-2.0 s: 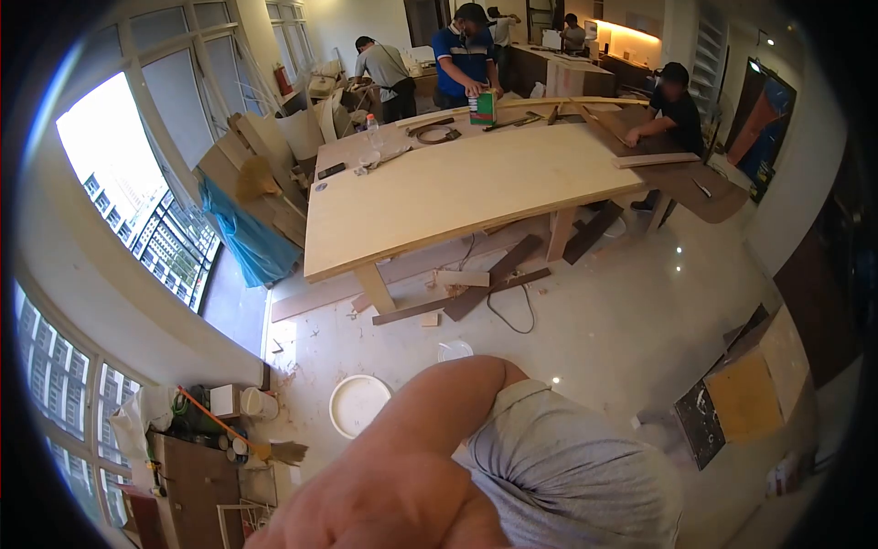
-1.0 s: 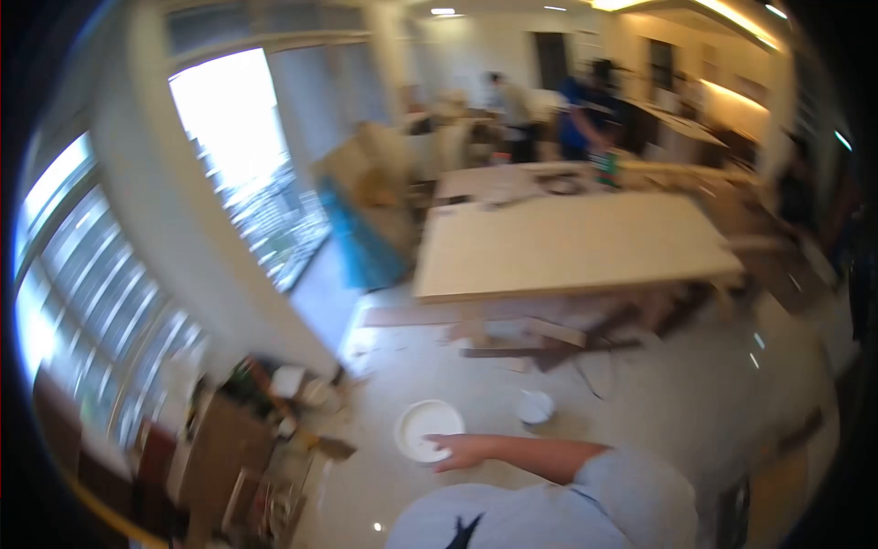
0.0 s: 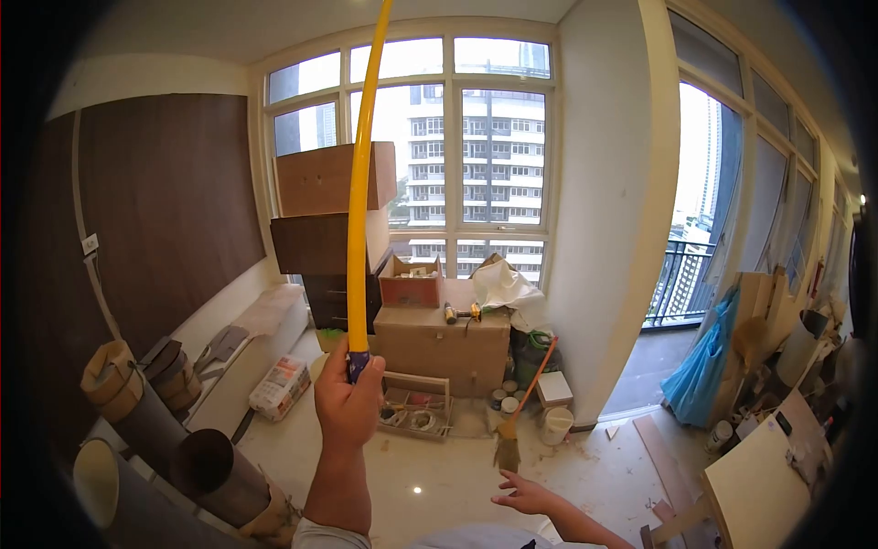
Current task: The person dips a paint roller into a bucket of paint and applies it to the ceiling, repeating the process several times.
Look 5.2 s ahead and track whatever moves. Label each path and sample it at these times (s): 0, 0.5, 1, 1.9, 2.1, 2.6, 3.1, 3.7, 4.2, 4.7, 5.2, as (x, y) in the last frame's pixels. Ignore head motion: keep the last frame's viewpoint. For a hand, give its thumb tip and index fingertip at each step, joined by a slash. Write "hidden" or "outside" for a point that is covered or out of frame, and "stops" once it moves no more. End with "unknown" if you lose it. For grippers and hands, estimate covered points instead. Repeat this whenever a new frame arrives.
paint roller on yellow extension pole: (359, 178) (396, 152) (426, 124) (386, 161) (373, 176) (397, 175) (427, 139) (399, 213) (328, 356) (325, 426) (297, 371)
left hand: (377, 359)/(361, 331) (404, 264)/(393, 250) (427, 212)/(415, 205) (394, 332)/(371, 311) (396, 383)/(364, 357) (407, 335)/(379, 312) (423, 231)/(407, 219) (409, 323)/(396, 319) outside outside (261, 354)/(249, 348)
right hand: (493, 502)/(504, 473) (480, 453)/(481, 429) (454, 238)/(441, 227) (407, 253)/(373, 209) (420, 297)/(370, 234) (416, 244)/(385, 203) (423, 165)/(409, 165) (396, 164)/(391, 169) (317, 315)/(314, 316) (319, 403)/(320, 406) (314, 376)/(315, 379)

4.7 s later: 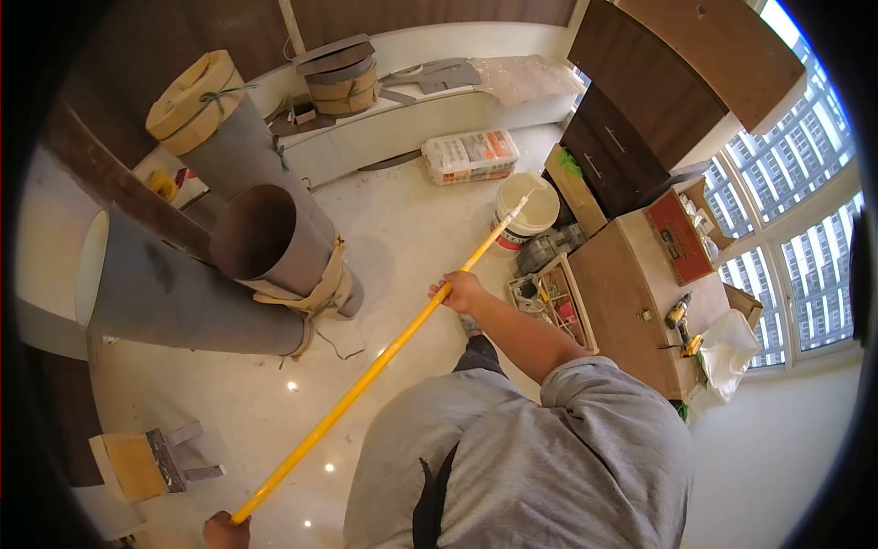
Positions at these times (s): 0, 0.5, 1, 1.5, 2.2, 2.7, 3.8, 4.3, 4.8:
paint roller on yellow extension pole: (394, 347) (442, 236) (460, 190) (457, 201) (435, 237) (422, 267) (380, 445) hidden hidden
left hand: (249, 518)/(234, 525) (301, 281)/(286, 249) (348, 150)/(344, 120) (195, 267)/(188, 247) (181, 388)/(171, 375) (216, 420)/(208, 414) outside unknown
right hand: (444, 275)/(442, 276) (489, 216)/(486, 220) (490, 199)/(487, 203) (476, 205)/(473, 211) (460, 222)/(457, 228) (458, 237)/(456, 242) (417, 373)/(416, 372) unknown

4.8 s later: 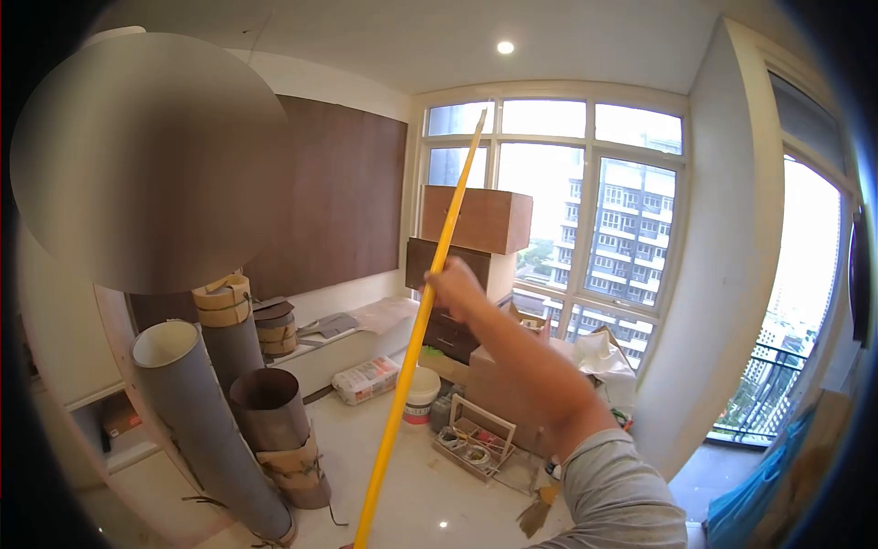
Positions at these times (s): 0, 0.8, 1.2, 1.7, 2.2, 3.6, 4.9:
paint roller on yellow extension pole: hidden (466, 197) (511, 183) (510, 178) (409, 204) (475, 191) (462, 164)

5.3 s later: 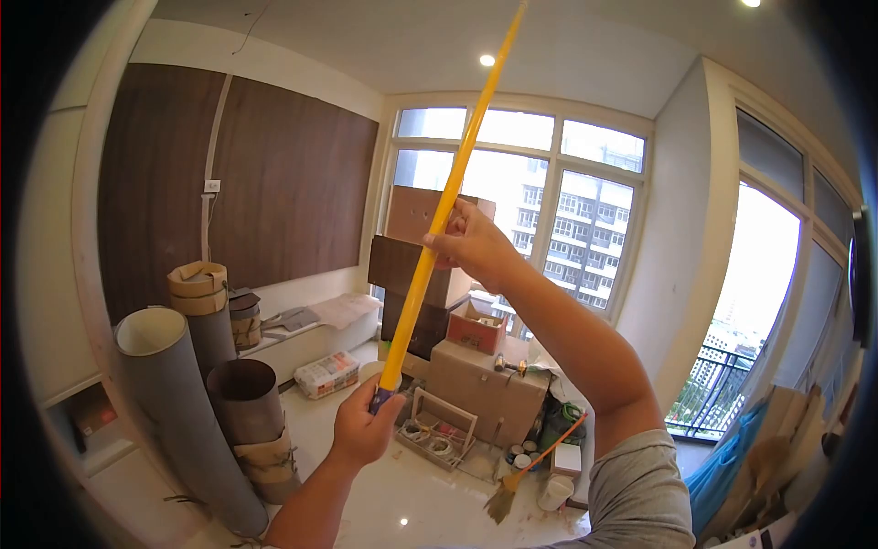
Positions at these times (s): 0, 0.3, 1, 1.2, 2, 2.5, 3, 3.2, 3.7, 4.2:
paint roller on yellow extension pole: (447, 200) (406, 212) (444, 180) (460, 172) (374, 221) (378, 195) (424, 167) (413, 179) (335, 214) (365, 186)
left hand: (401, 398)/(397, 382) (352, 460)/(349, 432) (391, 384)/(387, 366) (414, 343)/(411, 333) (322, 466)/(320, 436) (328, 401)/(331, 379) (381, 322)/(381, 317) (367, 343)/(366, 329) (291, 444)/(290, 415) (318, 357)/(322, 343)
right hand: (425, 239)/(439, 212) (379, 280)/(409, 222) (421, 201)/(442, 189) (439, 190)/(460, 177) (340, 294)/(381, 227) (351, 218)/(386, 184) (402, 192)/(422, 178) (387, 208)/(408, 190) (301, 276)/(338, 211) (345, 195)/(369, 181)

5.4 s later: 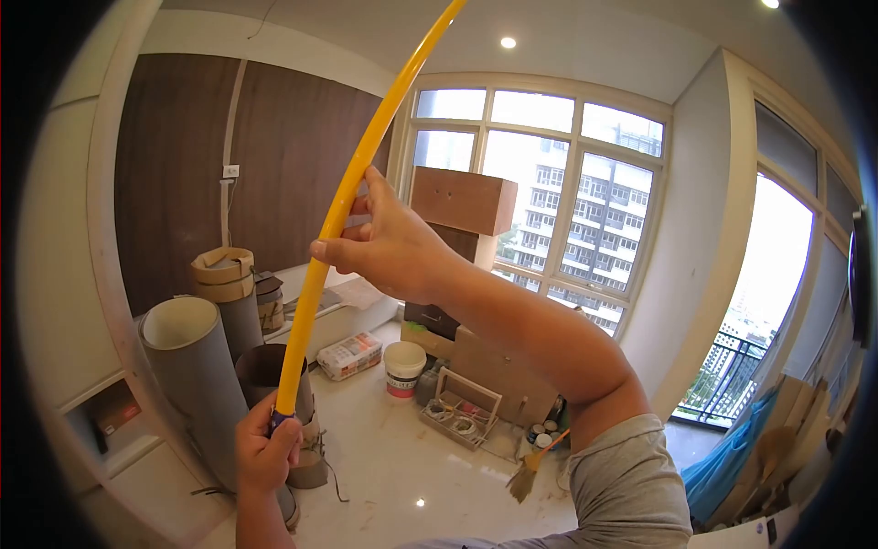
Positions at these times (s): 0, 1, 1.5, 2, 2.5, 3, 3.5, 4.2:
paint roller on yellow extension pole: (342, 203) (453, 145) (440, 177) (433, 199) (495, 247) (488, 327) (459, 309) (391, 369)
left hand: (295, 417)/(294, 387) (403, 283)/(402, 281) (384, 380)/(380, 356) (368, 453)/(362, 419) (440, 452)/(431, 440) (468, 432)/(459, 431) (433, 462)/(426, 468) (354, 529)/(347, 535)
right hand: (318, 246)/(358, 175) (429, 163)/(446, 150) (415, 212)/(434, 176) (408, 260)/(442, 184) (478, 263)/(494, 252) (489, 366)/(491, 350) (474, 339)/(471, 333) (386, 362)/(385, 367)

